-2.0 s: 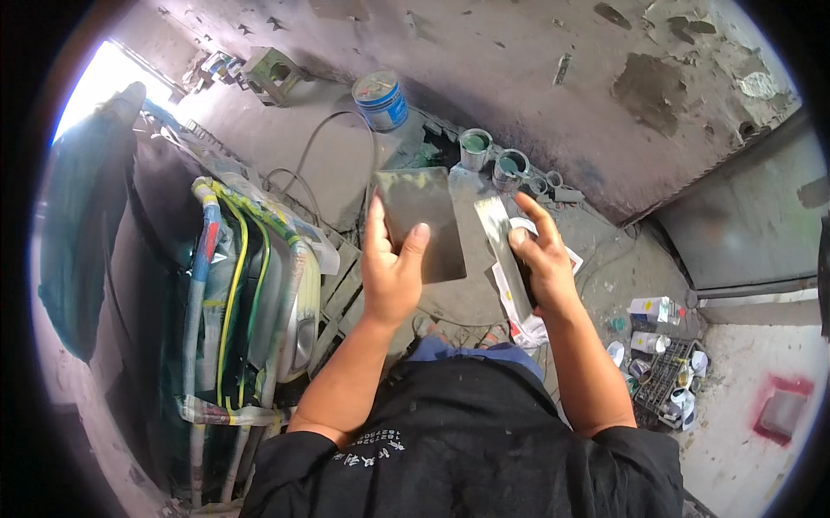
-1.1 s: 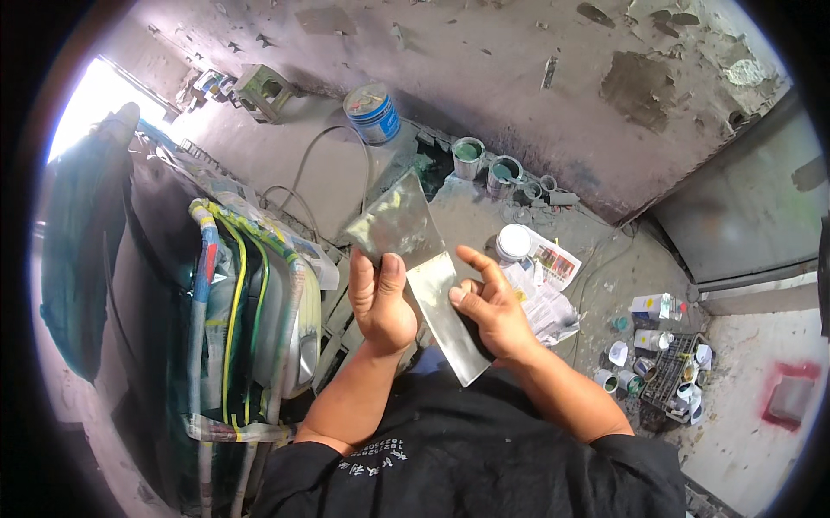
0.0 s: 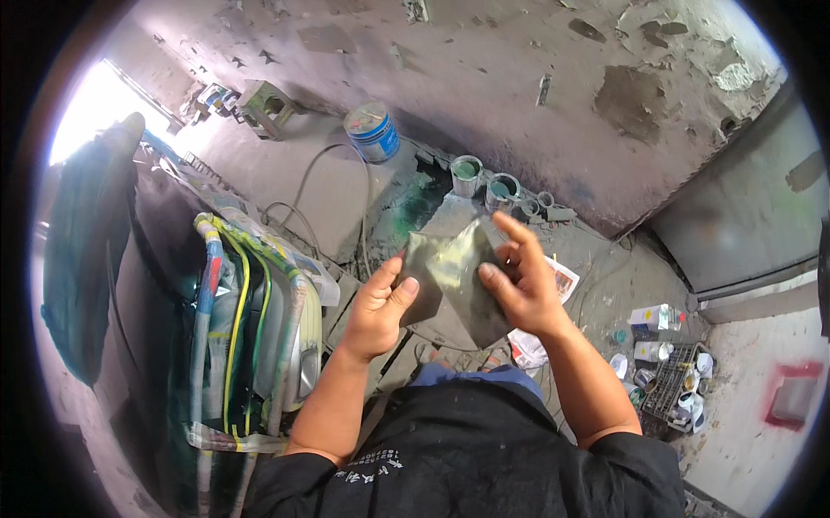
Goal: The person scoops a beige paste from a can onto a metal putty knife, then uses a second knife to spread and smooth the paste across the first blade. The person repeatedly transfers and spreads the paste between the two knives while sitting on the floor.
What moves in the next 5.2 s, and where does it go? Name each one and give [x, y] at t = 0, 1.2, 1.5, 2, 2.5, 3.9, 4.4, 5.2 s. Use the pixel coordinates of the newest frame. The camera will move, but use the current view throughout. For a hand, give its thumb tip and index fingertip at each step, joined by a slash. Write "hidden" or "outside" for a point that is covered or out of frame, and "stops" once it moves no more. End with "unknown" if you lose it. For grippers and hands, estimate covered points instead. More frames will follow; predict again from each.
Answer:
metal putty knife: [420, 278] [393, 266] [431, 280] [405, 276] [404, 300] [420, 341] [425, 339] [453, 364]
metal putty knife with black grip: [472, 282] [497, 289] [476, 330] [470, 269] [467, 297] [463, 319] [470, 297] [497, 340]
left hand: [416, 287]/[426, 257] [388, 267]/[378, 245] [424, 283]/[430, 256] [401, 282]/[394, 263] [396, 266]/[403, 266] [425, 311]/[426, 312] [421, 309]/[425, 314] [440, 338]/[435, 328]
right hand: [486, 271]/[500, 218] [506, 286]/[527, 247] [472, 314]/[463, 264] [476, 252]/[493, 212] [468, 288]/[476, 231] [454, 307]/[450, 258] [461, 280]/[466, 240] [486, 331]/[470, 297]

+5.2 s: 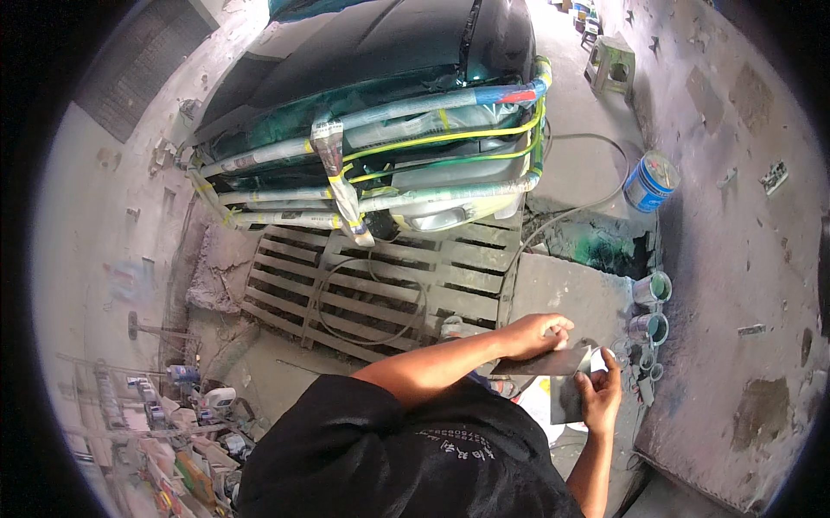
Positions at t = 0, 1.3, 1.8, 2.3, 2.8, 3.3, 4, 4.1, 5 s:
metal putty knife: [542, 363] [491, 305] [488, 317] [489, 314] [482, 307] [484, 283] [494, 257] [497, 251] [491, 216]
metal putty knife with black grip: [573, 391] [516, 334] [523, 338] [521, 329] [516, 323] [544, 319] [526, 281] [519, 281] [551, 320]
left hand: [566, 342]/[567, 333] [509, 285]/[513, 288] [512, 297]/[514, 303] [516, 292]/[519, 296] [509, 292]/[510, 299] [500, 255]/[499, 271] [488, 253]/[495, 234] [490, 251]/[496, 229] [482, 208]/[485, 190]
right hand: [579, 378]/[603, 351] [529, 317]/[563, 305] [552, 326]/[551, 306] [544, 331]/[538, 306] [532, 329]/[538, 301] [565, 342]/[568, 298] [520, 305]/[562, 280] [514, 309]/[547, 281] [546, 339]/[576, 313]

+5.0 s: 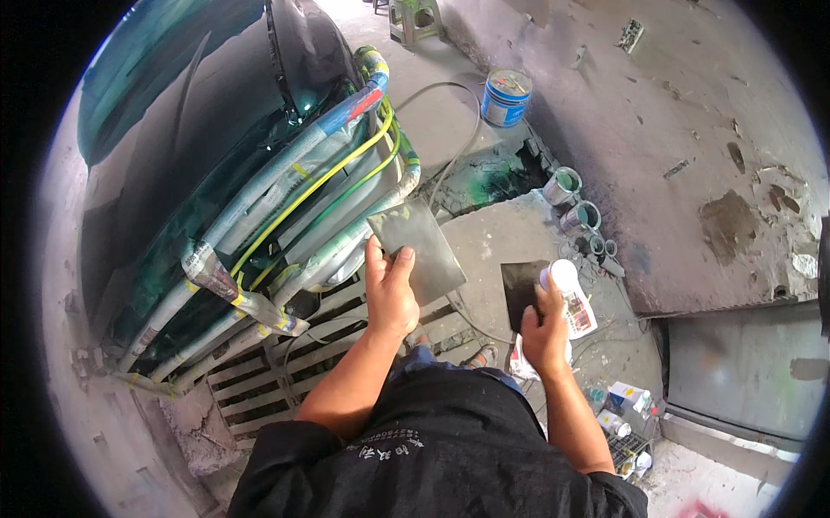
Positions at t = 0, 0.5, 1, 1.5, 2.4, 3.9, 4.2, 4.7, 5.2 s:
metal putty knife: [419, 249] [468, 271] [463, 299] [482, 328] [462, 313] [493, 274] [501, 267] [516, 266] [503, 262]
metal putty knife with black grip: [525, 295] [550, 266] [531, 308] [525, 345] [532, 308] [516, 292] [519, 293] [529, 292] [524, 283]
left hand: [407, 247]/[395, 225] [462, 274]/[460, 261] [472, 257]/[477, 256] [517, 296]/[516, 291] [473, 272]/[473, 277] [495, 280]/[489, 267] [502, 269]/[495, 254] [511, 272]/[505, 259] [503, 265]/[497, 255]
right hand: [532, 312]/[543, 276] [564, 263]/[579, 230] [543, 311]/[557, 275] [529, 336]/[540, 292] [543, 313]/[561, 278] [524, 311]/[542, 273] [524, 315]/[539, 275] [529, 308]/[558, 269] [532, 305]/[553, 270]

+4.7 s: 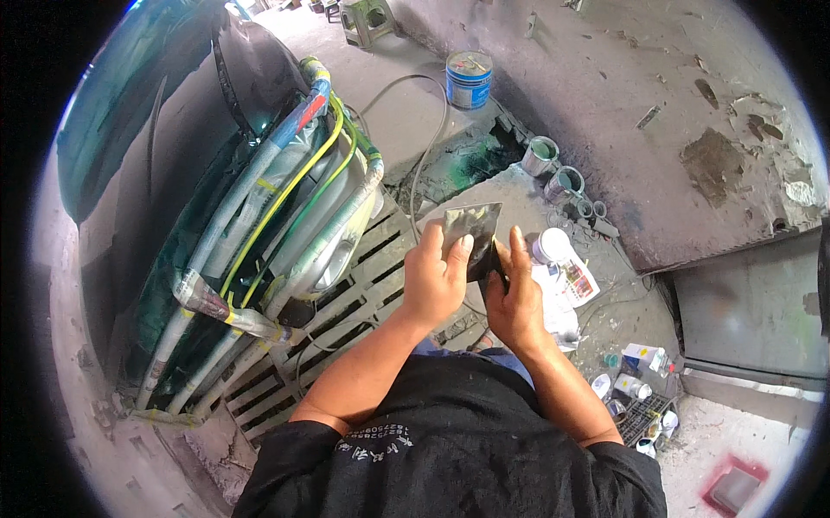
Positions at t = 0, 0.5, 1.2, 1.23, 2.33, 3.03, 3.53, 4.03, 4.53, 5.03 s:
metal putty knife: [471, 236] [459, 235] [434, 240] [433, 236] [441, 289] [452, 296] [454, 310] [430, 302] [440, 256] [462, 247]
metal putty knife with black grip: [494, 260] [485, 252] [473, 262] [473, 269] [511, 281] [506, 287] [508, 279] [500, 294] [470, 320] [463, 322]
left hand: [466, 242]/[459, 231] [459, 237]/[451, 228] [437, 235]/[429, 223] [432, 233]/[425, 221] [457, 249]/[458, 238] [463, 259]/[460, 274] [476, 283]/[473, 279] [465, 263]/[462, 276] [438, 241]/[454, 247] [454, 246]/[474, 252]
right hand: [499, 278]/[518, 231] [500, 273]/[510, 233] [488, 278]/[490, 237] [486, 284]/[485, 243] [526, 280]/[533, 241] [520, 284]/[528, 249] [522, 277]/[530, 244] [513, 294]/[520, 256] [481, 311]/[481, 274] [473, 299]/[483, 262]

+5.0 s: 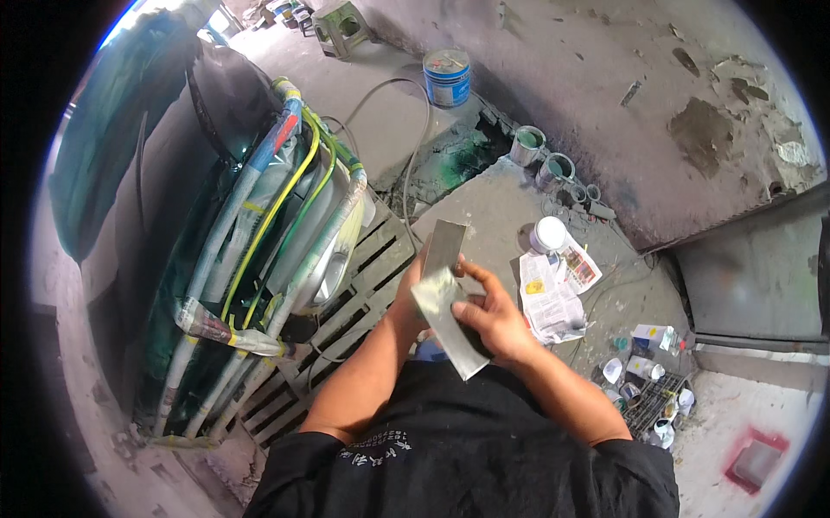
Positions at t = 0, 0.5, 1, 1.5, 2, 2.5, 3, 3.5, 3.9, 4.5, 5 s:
metal putty knife: [445, 249] [442, 254] [451, 259] [410, 216] [413, 207] [425, 219] [448, 269] [443, 278] [444, 303] [446, 315] [442, 309]
metal putty knife with black grip: [453, 322] [476, 320] [496, 266] [454, 310] [458, 310] [470, 277] [507, 241] [503, 247] [507, 256] [476, 261] [490, 276]
left hand: [436, 248]/[458, 251] [442, 244]/[420, 216] [440, 257]/[424, 213] [382, 212]/[376, 195] [391, 207]/[372, 179] [418, 246]/[406, 192] [436, 278]/[449, 241] [432, 291]/[447, 262] [440, 300]/[446, 281] [447, 308]/[452, 292] [437, 294]/[440, 282]
right hand: [460, 299]/[467, 261] [485, 295]/[487, 258] [508, 251]/[512, 225] [464, 298]/[473, 258] [472, 300]/[491, 256] [481, 272]/[497, 226] [528, 234]/[547, 188] [522, 233]/[533, 184] [521, 256]/[535, 196] [484, 285]/[486, 240] [500, 298]/[501, 262]

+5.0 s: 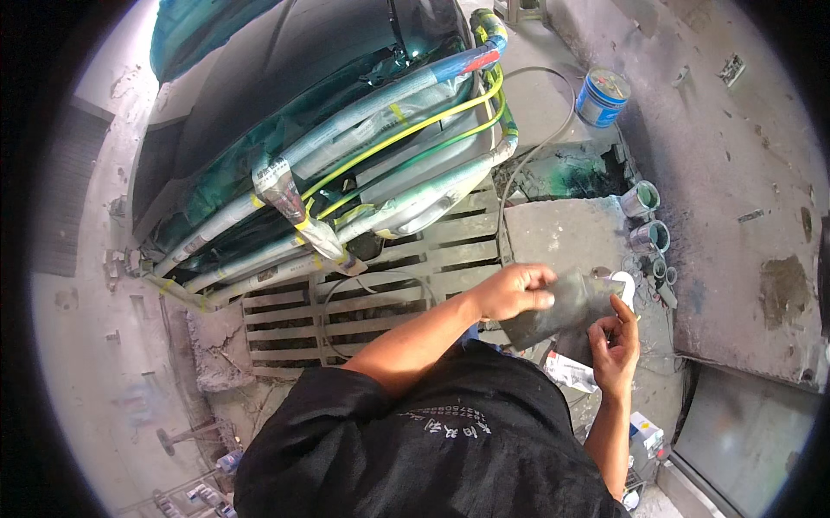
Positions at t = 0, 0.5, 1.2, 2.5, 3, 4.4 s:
metal putty knife: [545, 311] [530, 301] [565, 335] [556, 316] [556, 290] [564, 277]
metal putty knife with black grip: [598, 306] [597, 332] [596, 361] [575, 328] [595, 298] [574, 287]
left hand: [550, 295]/[556, 285] [559, 269]/[542, 298] [601, 319]/[596, 317] [572, 308]/[568, 309] [570, 280]/[566, 280] [577, 262]/[576, 256]
right hand: [595, 329]/[613, 300] [597, 345]/[614, 312] [601, 370]/[615, 339] [583, 328]/[590, 320] [604, 299]/[609, 293] [579, 278]/[584, 269]

